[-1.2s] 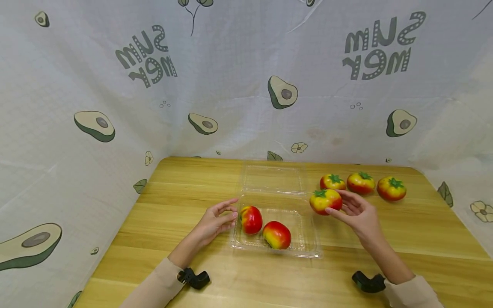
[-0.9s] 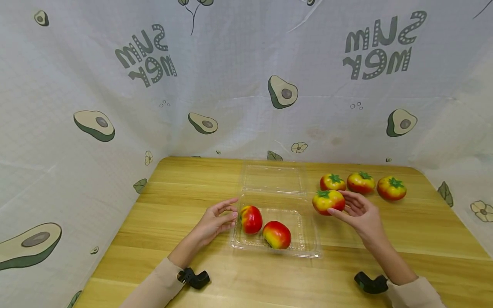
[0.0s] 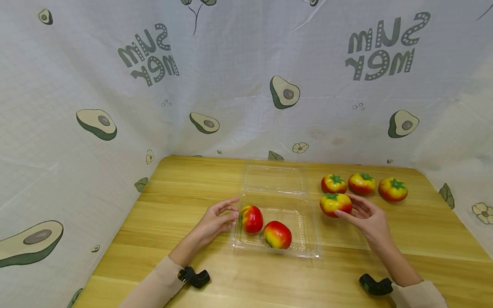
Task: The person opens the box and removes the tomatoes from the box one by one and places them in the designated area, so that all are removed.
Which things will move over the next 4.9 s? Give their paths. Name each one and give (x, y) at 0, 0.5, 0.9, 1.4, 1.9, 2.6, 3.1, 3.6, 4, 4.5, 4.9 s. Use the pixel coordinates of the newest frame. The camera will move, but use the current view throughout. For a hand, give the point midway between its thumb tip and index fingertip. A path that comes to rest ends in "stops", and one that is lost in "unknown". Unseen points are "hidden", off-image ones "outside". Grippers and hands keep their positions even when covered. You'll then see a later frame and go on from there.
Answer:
red and yellow tomato: (336, 204) (338, 206) (339, 207) (340, 208) (340, 209) (339, 211) stops
right hand: (352, 205) (355, 205) (356, 206) (357, 208) (357, 210) (356, 213) stops

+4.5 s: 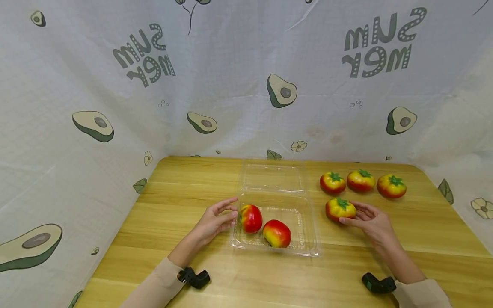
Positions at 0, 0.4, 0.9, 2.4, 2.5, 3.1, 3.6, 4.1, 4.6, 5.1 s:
right hand: (356, 212) (356, 212) (356, 212) (357, 210) (357, 209) (349, 205) (329, 214) (312, 222) (297, 229) (288, 234)

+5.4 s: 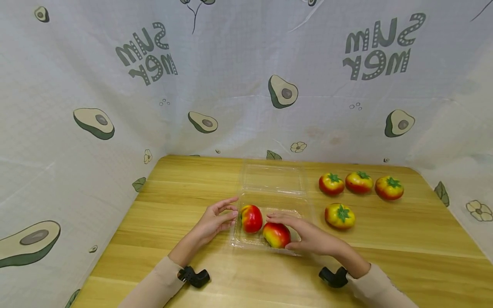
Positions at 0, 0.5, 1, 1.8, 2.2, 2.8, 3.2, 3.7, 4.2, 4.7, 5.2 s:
red and yellow tomato: (277, 234) (278, 236) (277, 235) (279, 233) (280, 233) (280, 231) (280, 231) (279, 229) (281, 226) stops
right hand: (285, 235) (285, 237) (285, 236) (285, 234) (287, 232) (287, 232) (286, 232) (287, 230) (290, 228) stops

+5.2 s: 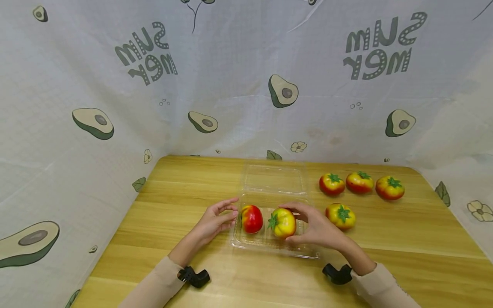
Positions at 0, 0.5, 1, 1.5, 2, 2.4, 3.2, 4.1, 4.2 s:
red and yellow tomato: (282, 223) (287, 220) (294, 216) (303, 212) (314, 207) (326, 202) (344, 195) (359, 196) (361, 197)
right hand: (292, 225) (297, 221) (305, 216) (314, 213) (325, 208) (338, 202) (358, 195) (376, 196) (378, 197)

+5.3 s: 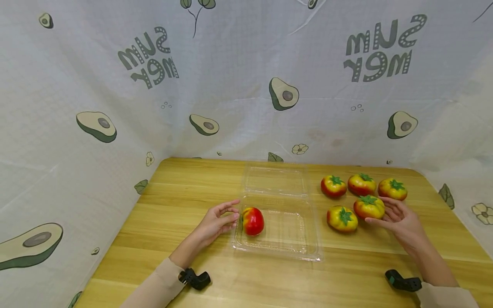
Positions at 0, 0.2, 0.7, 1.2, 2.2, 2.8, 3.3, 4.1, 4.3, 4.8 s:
red and yellow tomato: (369, 208) (369, 209) (369, 213) (369, 215) (370, 217) (371, 218) (372, 219) (374, 220) stops
right hand: (385, 208) (385, 209) (384, 213) (384, 215) (386, 218) (386, 217) (387, 216) (388, 216) (389, 216) (392, 215)

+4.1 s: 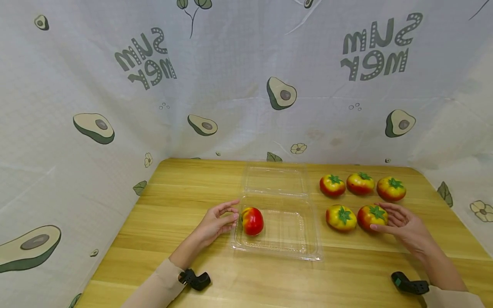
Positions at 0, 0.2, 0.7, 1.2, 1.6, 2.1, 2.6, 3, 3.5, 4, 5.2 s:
right hand: (387, 214) (388, 214) (391, 213) (392, 207) (384, 202) (365, 205) (342, 209) (325, 212) (303, 217) (283, 223) (261, 224)

